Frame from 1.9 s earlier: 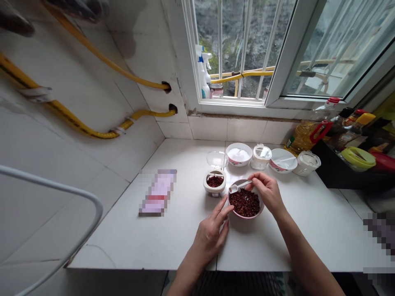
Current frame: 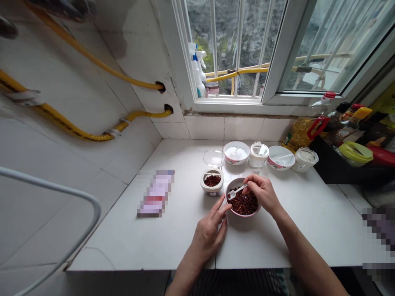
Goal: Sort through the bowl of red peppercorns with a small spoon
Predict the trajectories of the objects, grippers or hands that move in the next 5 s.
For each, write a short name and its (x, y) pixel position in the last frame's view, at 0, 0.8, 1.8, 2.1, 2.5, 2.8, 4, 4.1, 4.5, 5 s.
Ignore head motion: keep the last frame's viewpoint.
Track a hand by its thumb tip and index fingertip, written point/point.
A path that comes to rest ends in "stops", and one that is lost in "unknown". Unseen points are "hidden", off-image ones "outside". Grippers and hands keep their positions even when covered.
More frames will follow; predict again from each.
small white plastic spoon: (238, 191) (231, 175) (238, 193) (239, 191) (239, 190) (231, 174) (241, 190) (241, 190) (239, 183) (222, 180)
right hand: (247, 183)/(244, 185) (245, 172)/(242, 173) (246, 186)/(241, 191) (249, 182)/(246, 186) (249, 180)/(247, 183) (243, 174)/(239, 173) (250, 181)/(247, 183) (250, 181)/(247, 184) (249, 175)/(247, 177) (234, 184)/(227, 186)

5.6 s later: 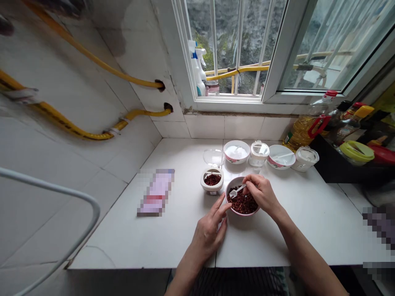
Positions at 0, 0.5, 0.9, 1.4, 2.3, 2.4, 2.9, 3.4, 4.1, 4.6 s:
small white plastic spoon: (238, 190) (238, 191) (238, 189) (233, 179) (238, 195) (238, 193) (239, 192) (240, 192) (234, 177) (233, 178)
right hand: (246, 182)/(242, 187) (246, 182)/(243, 188) (247, 181)/(244, 184) (245, 172)/(242, 175) (245, 186)/(240, 191) (246, 185)/(241, 190) (248, 183)/(243, 188) (249, 182)/(244, 188) (247, 172)/(243, 174) (248, 176)/(240, 177)

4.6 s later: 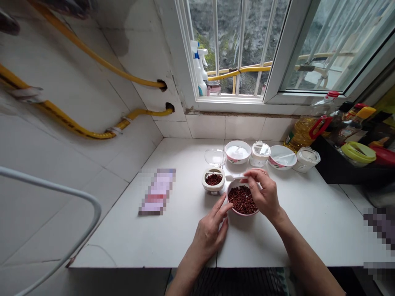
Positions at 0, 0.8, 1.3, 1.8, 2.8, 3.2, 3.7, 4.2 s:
small white plastic spoon: (235, 178) (240, 190) (241, 188) (231, 175) (241, 191) (238, 195) (241, 191) (240, 183)
right hand: (249, 176)/(242, 177) (249, 181)/(246, 184) (250, 179)/(248, 181) (246, 171)/(241, 172) (249, 182)/(246, 187) (247, 185)/(244, 191) (250, 182)/(246, 185) (250, 174)/(248, 177)

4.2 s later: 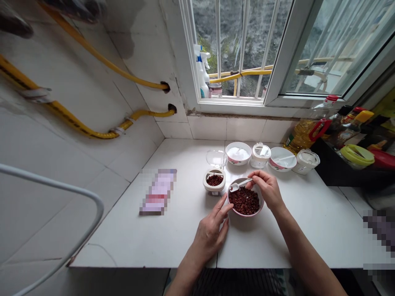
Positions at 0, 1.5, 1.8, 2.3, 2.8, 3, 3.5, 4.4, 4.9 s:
small white plastic spoon: (240, 184) (241, 189) (241, 188) (224, 177) (243, 190) (239, 193) (239, 194) (240, 196) (239, 199)
right hand: (251, 176)/(249, 178) (251, 181)/(248, 183) (252, 179)/(249, 181) (236, 183)/(227, 183) (251, 183)/(246, 188) (247, 186)/(242, 190) (247, 186)/(243, 190) (250, 187)/(246, 187) (248, 190)/(244, 193)

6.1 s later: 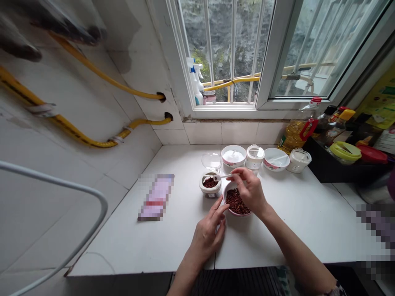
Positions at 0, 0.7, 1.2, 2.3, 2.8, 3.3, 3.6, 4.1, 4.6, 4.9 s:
small white plastic spoon: (223, 177) (242, 201) (244, 189) (239, 191) (221, 177) (238, 185) (234, 192) stops
right hand: (234, 175)/(231, 176) (249, 189)/(247, 194) (251, 181)/(248, 186) (249, 181)/(247, 182) (233, 177)/(230, 178) (247, 179)/(243, 182) (242, 184)/(240, 187) (245, 182)/(242, 185) (243, 186)/(239, 189) (244, 183)/(242, 185)

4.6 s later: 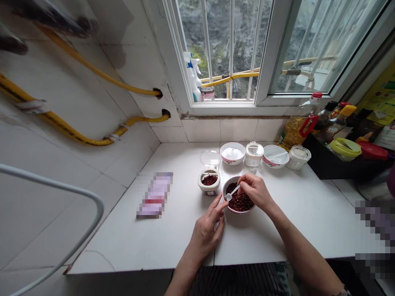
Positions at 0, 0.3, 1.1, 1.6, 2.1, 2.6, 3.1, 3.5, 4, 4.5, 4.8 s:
small white plastic spoon: (233, 192) (234, 190) (227, 175) (236, 179) (236, 185) (236, 185) (217, 177) (238, 183) (236, 187) stops
right hand: (241, 184)/(238, 186) (243, 180)/(241, 182) (238, 170)/(237, 172) (247, 174)/(242, 175) (245, 178)/(242, 181) (245, 177)/(243, 178) (228, 178)/(223, 180) (249, 175)/(244, 177) (245, 179)/(241, 182) stops

